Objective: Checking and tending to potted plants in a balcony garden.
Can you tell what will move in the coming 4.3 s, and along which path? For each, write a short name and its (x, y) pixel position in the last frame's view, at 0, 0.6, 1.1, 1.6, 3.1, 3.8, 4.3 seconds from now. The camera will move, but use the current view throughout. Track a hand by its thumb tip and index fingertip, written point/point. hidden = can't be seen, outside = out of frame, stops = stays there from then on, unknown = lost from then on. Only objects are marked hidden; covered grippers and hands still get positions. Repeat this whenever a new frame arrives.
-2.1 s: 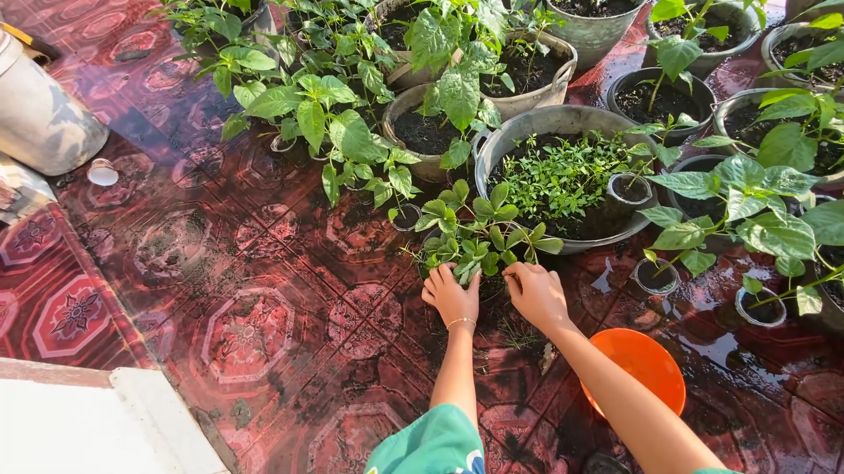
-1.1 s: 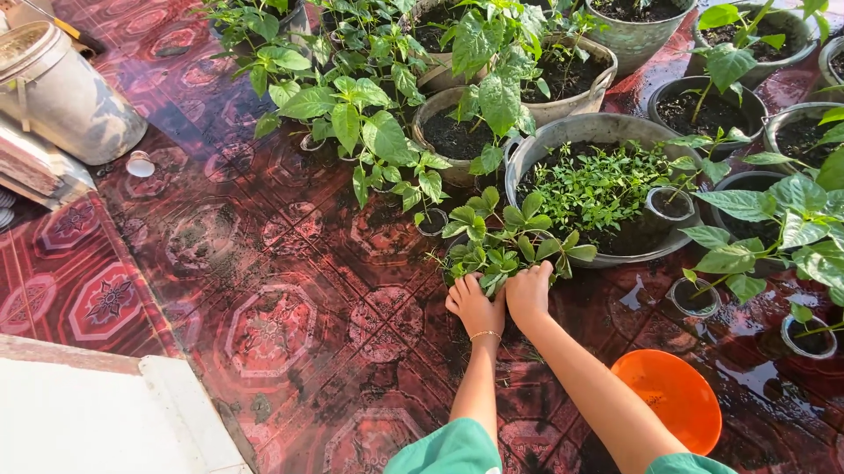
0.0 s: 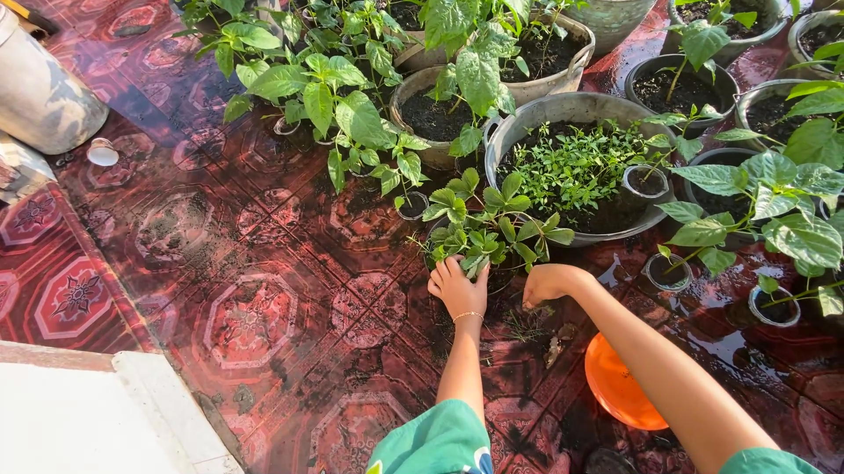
left hand: (489, 265)/(461, 259) (492, 267)/(462, 259) (488, 268)/(461, 259) (488, 270)/(462, 259) (506, 289)/(481, 268) (470, 233)/(469, 216) (415, 259)/(420, 244)
right hand: (529, 307)/(527, 302) (524, 270)/(518, 266) (515, 259)/(515, 258) (507, 263)/(513, 258) (534, 319)/(528, 316) (579, 290)/(578, 292) (620, 370)/(613, 364)

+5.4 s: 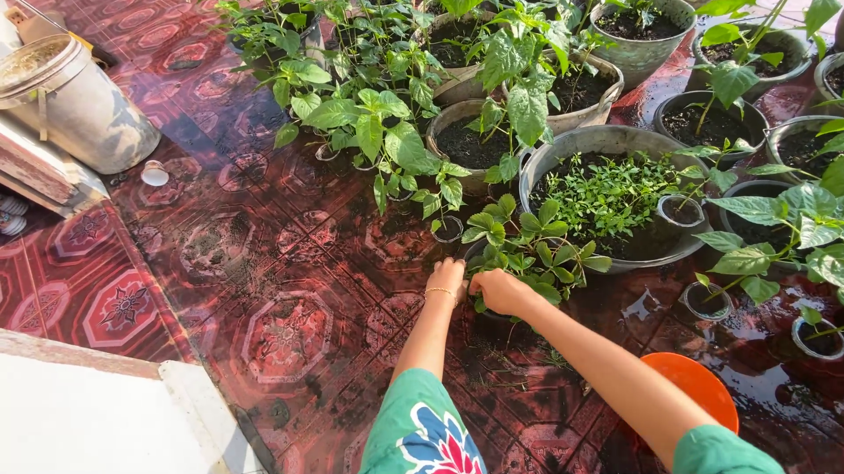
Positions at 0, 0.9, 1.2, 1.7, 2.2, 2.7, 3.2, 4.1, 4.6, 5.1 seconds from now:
leafy weed sprig: hidden hidden hidden hidden hidden (515, 265) (499, 254) (502, 376) stops
left hand: (463, 283)/(460, 268) (478, 287)/(471, 278) (481, 298)/(487, 285) (473, 313)/(485, 309) (488, 323)/(501, 316) (489, 326)/(503, 316) (455, 305)/(470, 305) (469, 313)/(492, 309) (471, 345)/(497, 316) (459, 320)/(480, 314)
right hand: (486, 291)/(474, 292) (506, 282)/(510, 279) (503, 287)/(508, 283) (509, 283)/(516, 282) (517, 292)/(514, 274) (519, 292)/(520, 278) (493, 273)/(493, 280) (502, 290)/(495, 290) (496, 300)/(492, 289) (500, 287)/(502, 284)

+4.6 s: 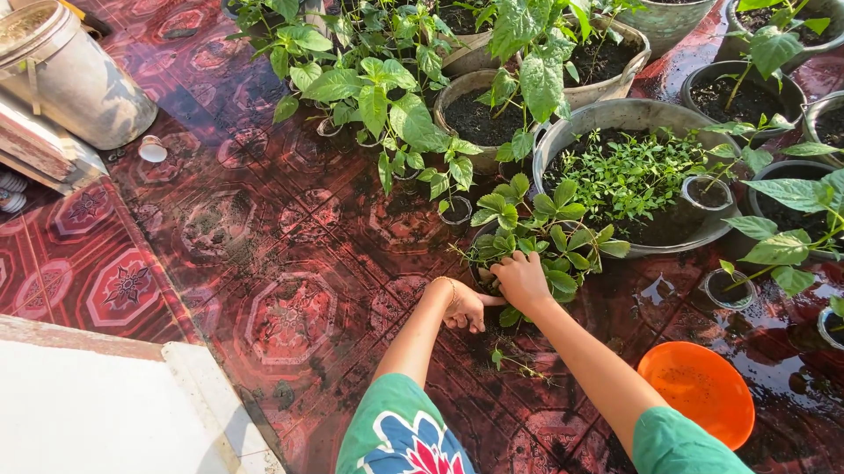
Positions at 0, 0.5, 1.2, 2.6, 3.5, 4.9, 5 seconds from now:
dry brown leaf: hidden (499, 265) (477, 252) hidden hidden hidden hidden
left hand: (478, 331)/(504, 301) (465, 305)/(487, 299) (468, 290)/(483, 285) (510, 355)/(503, 354) (480, 289)/(475, 287) (479, 298)/(476, 297) (473, 287)/(479, 281)
right hand: (504, 285)/(499, 274) (508, 272)/(511, 269) (482, 263)/(485, 261) (507, 293)/(514, 285) (507, 284)/(509, 286) (523, 354)/(519, 348) (515, 343)/(516, 341)

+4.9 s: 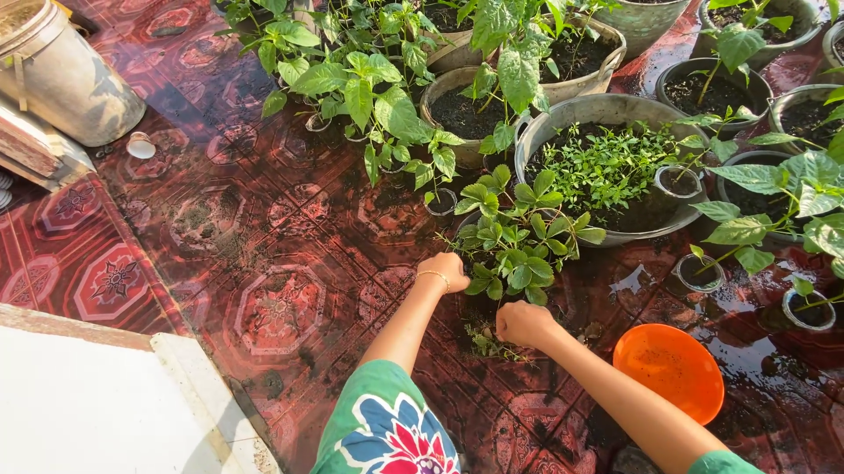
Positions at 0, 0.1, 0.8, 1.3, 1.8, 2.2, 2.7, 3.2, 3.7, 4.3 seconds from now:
thin weed tuft: hidden hidden hidden hidden hidden hidden (468, 250) (463, 253) (458, 246) (475, 333)
left hand: (462, 283)/(459, 282) (457, 272)/(463, 267) (445, 269)/(450, 265) (443, 265)/(444, 261) (449, 259)/(451, 244) (458, 256)/(462, 249) (460, 262)/(457, 249) (453, 240)/(455, 253) (442, 245)/(449, 246) (456, 259)/(449, 243)
right hand: (504, 335)/(500, 330) (496, 324)/(497, 322) (487, 271)/(481, 267) (483, 274)/(483, 274) (484, 262)/(486, 266) (476, 263)/(479, 261) (480, 263)/(481, 267) (476, 262)/(477, 263) (470, 260)/(477, 262) (487, 331)/(493, 319)

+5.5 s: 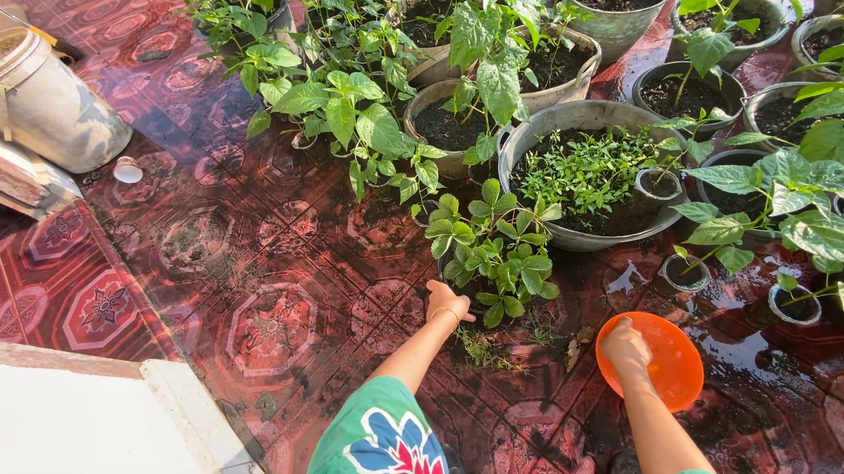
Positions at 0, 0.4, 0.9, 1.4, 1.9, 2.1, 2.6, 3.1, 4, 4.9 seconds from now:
orange plastic bowl: (650, 362) (630, 344) stops
left hand: (460, 302)/(435, 288) (472, 306)/(448, 305) (465, 254)/(462, 278) (477, 259)/(473, 245) (470, 265)/(467, 253) (480, 261)/(475, 254) (478, 261)/(480, 252) (477, 259)/(479, 251) (475, 260)/(477, 254) (472, 262)/(473, 256)
right hand: (610, 336)/(626, 326) (589, 329)/(602, 316) (607, 333)/(613, 327) (610, 337)/(620, 319) (604, 310)/(609, 301) (557, 269)/(564, 271) (477, 298)/(469, 293) (469, 296)/(469, 292) (492, 303)/(486, 304) (504, 288)/(503, 286)

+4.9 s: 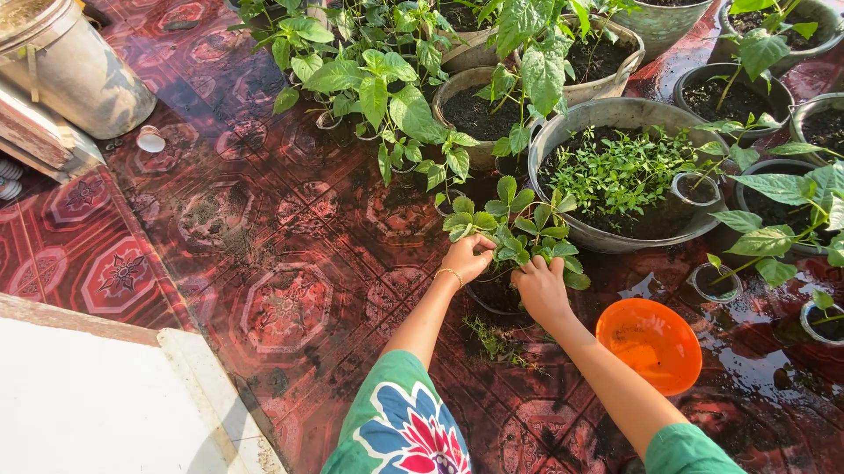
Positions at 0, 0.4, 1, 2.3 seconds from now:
left hand: (490, 254)/(492, 248) (495, 255)/(495, 248) (490, 257)/(490, 252) (491, 299)/(479, 291)
right hand: (522, 282)/(520, 281) (518, 283)/(517, 283) (514, 329)/(512, 326) (504, 301)/(516, 294)

